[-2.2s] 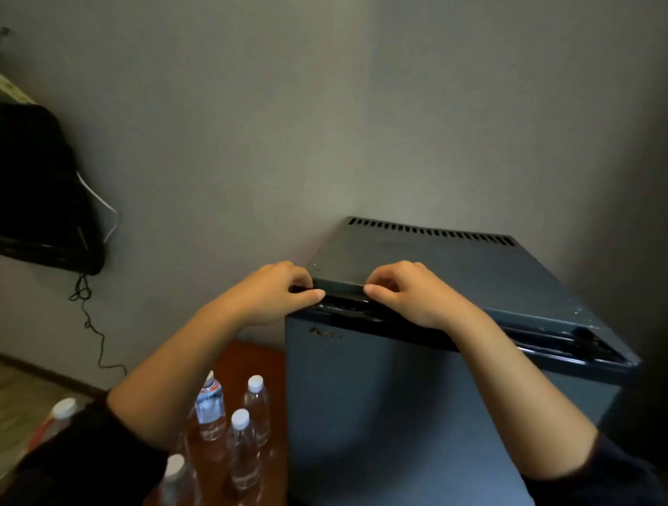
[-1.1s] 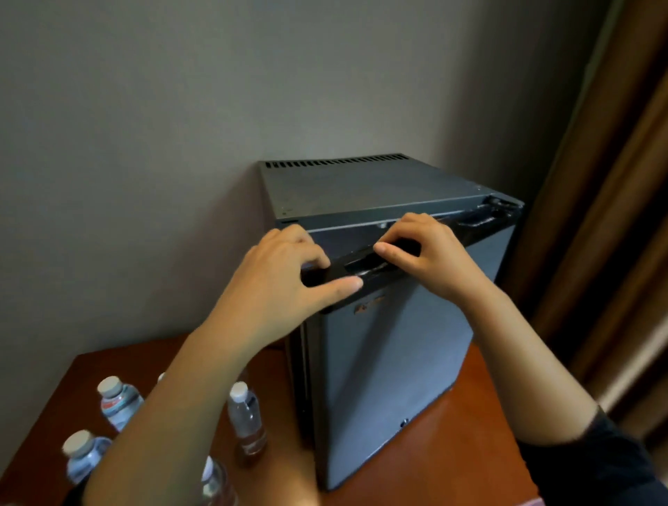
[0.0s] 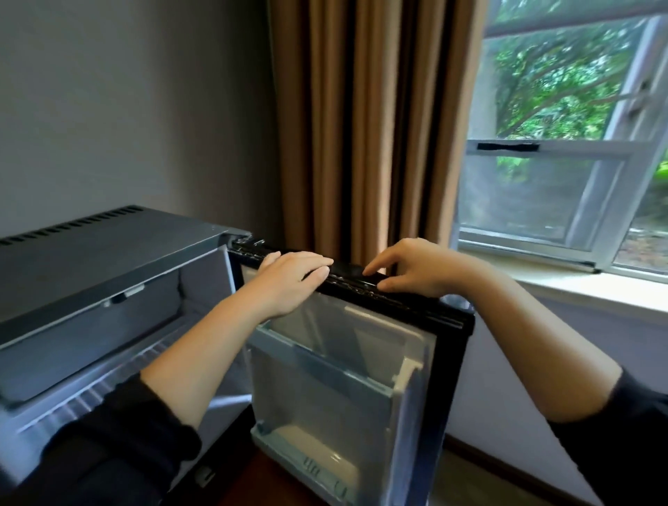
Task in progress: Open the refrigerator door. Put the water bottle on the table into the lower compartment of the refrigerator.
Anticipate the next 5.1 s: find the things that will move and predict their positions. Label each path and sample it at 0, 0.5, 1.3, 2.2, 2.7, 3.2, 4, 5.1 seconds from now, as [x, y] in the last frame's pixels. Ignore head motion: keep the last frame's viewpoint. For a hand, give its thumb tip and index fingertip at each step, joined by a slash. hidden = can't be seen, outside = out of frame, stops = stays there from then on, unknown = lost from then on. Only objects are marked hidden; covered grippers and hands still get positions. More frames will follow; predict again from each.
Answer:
mini fridge door: [339, 381] [351, 341] [339, 325] stops
clear water bottle with white cap: hidden hidden hidden outside outside outside outside [76, 449]
left hand: [324, 265]/[333, 258] [350, 250]/[349, 238] [151, 373]/[148, 364] outside outside outside outside/[192, 505] [105, 470]/[62, 470]
right hand: [373, 284]/[358, 272] [391, 246]/[382, 235] [178, 323]/[163, 326] outside outside outside outside/[176, 491] [65, 457]/[69, 417]

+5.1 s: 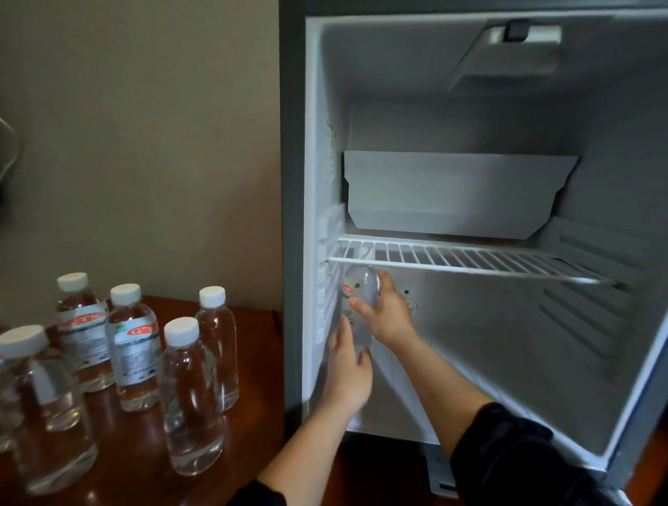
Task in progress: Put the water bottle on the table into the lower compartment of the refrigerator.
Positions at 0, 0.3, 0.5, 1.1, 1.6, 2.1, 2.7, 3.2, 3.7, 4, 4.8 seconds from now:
clear water bottle with white cap: [191, 399] [191, 399] [191, 399] [191, 399] [191, 399] [185, 401] [285, 409] [374, 369] [357, 327] [352, 317] [352, 312]
left hand: [365, 343]/[343, 309] [359, 338]/[341, 303] [360, 340]/[342, 303] [319, 399]/[323, 371] [149, 455]/[156, 422] [191, 425]/[186, 385] [307, 464]/[282, 430] [391, 407]/[370, 368] [375, 366]/[335, 323] [374, 357]/[335, 317] [312, 423]/[311, 383]
right hand: [350, 297]/[373, 270] [348, 291]/[368, 273] [346, 293]/[371, 270] [302, 344]/[302, 334] [155, 361]/[170, 310] [161, 346]/[177, 318] [267, 347]/[274, 299] [369, 351]/[371, 314] [348, 314]/[367, 274] [343, 300]/[367, 264] [312, 361]/[315, 352]

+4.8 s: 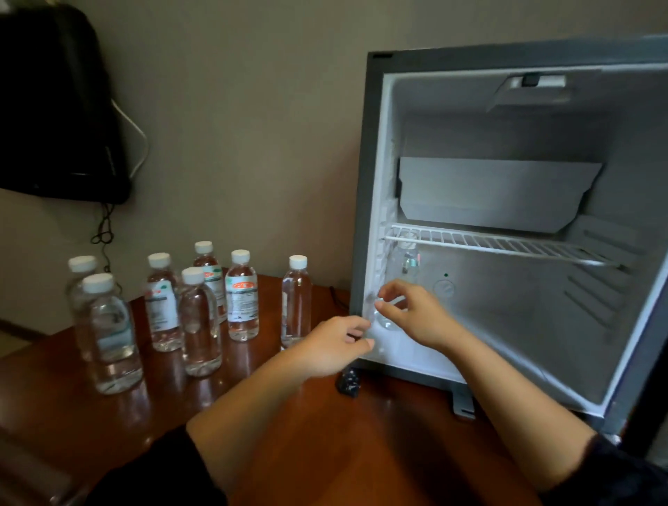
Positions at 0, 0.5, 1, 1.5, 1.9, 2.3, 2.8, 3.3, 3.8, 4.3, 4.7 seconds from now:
clear water bottle with white cap: [199, 323] [199, 323] [198, 321] [217, 320] [304, 326] [419, 330] [447, 305] [439, 280] [435, 275] [436, 268] [436, 268]
left hand: [374, 339]/[371, 321] [233, 351]/[228, 343] [212, 337]/[194, 315] [231, 345]/[223, 318] [318, 357]/[307, 333] [433, 359]/[421, 333] [453, 325]/[422, 295] [449, 315]/[426, 286] [443, 308]/[425, 283] [419, 321]/[417, 315] [314, 321]/[310, 317]
right hand: [374, 303]/[376, 299] [235, 314]/[241, 304] [184, 285]/[196, 273] [207, 273]/[218, 268] [293, 287]/[298, 271] [415, 303]/[415, 283] [441, 288]/[450, 271] [432, 264]/[450, 253] [429, 262]/[450, 254] [412, 291]/[412, 293] [318, 290]/[317, 287]

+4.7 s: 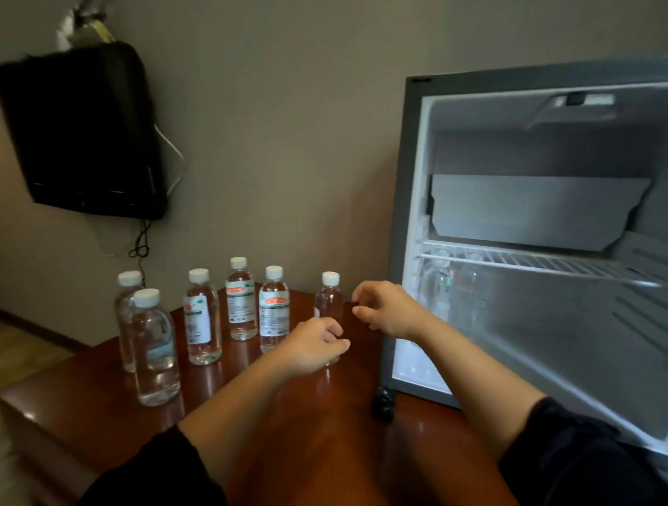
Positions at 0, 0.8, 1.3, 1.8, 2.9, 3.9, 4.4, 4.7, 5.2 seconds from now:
clear water bottle with white cap: [329, 308] [323, 322] [332, 316] [442, 333] [469, 306] stops
left hand: [350, 340]/[344, 335] [330, 334]/[318, 315] [350, 333]/[336, 313] [465, 355]/[448, 326] [480, 338]/[453, 305] [396, 351]/[396, 346] [220, 358]/[218, 348] [151, 366]/[133, 354] [171, 371]/[155, 343]
right hand: [353, 309]/[352, 305] [315, 282]/[322, 275] [325, 266]/[332, 249] [441, 315]/[436, 288] [459, 296]/[478, 274] [397, 329]/[401, 330] [235, 337]/[238, 330] [153, 324]/[165, 287] [135, 308]/[150, 298]

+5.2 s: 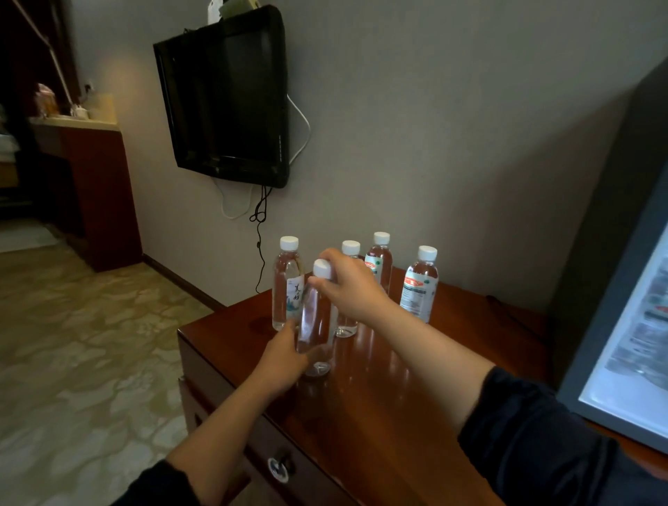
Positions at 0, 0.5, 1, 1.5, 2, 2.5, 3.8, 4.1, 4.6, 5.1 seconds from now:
clear water bottle with white cap: [318, 319] [421, 348] outside outside outside outside outside hidden hidden hidden
left hand: [337, 344]/[314, 312] [441, 390]/[420, 356] outside outside outside outside [587, 362]/[571, 362] [450, 330]/[445, 329] [412, 313]/[396, 293] [436, 326]/[426, 298]
right hand: [309, 275]/[317, 266] [416, 294]/[421, 259] outside outside outside outside [595, 340]/[592, 336] [476, 302]/[474, 296] [415, 260]/[426, 245] [434, 245]/[442, 239]

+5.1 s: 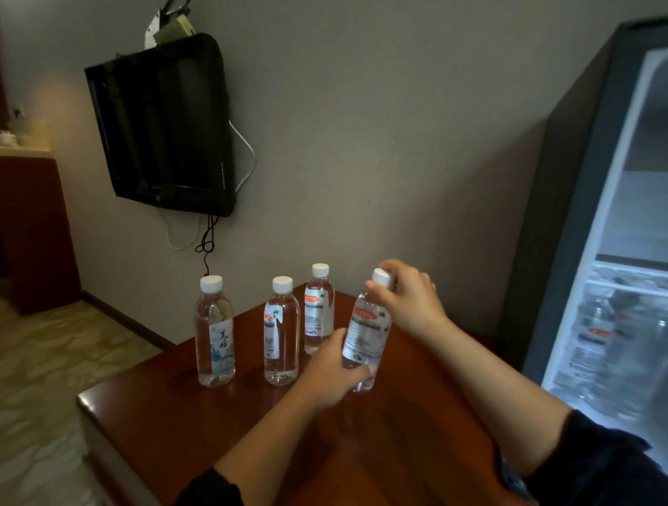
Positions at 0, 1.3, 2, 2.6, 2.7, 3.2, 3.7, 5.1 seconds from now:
clear water bottle with red and white label: [367, 331] outside outside outside outside outside outside hidden
clear water bottle with pale blue label: [214, 333] [214, 333] [214, 333] [214, 333] [214, 333] [214, 333] [214, 333] [215, 362]
left hand: [374, 368]/[364, 336] outside outside outside outside [589, 441]/[570, 415] [330, 408]/[330, 392] [217, 390]/[223, 363]
right hand: [366, 279]/[376, 271] outside outside outside outside [578, 385]/[574, 361] [333, 364]/[339, 358] [210, 300]/[215, 288]

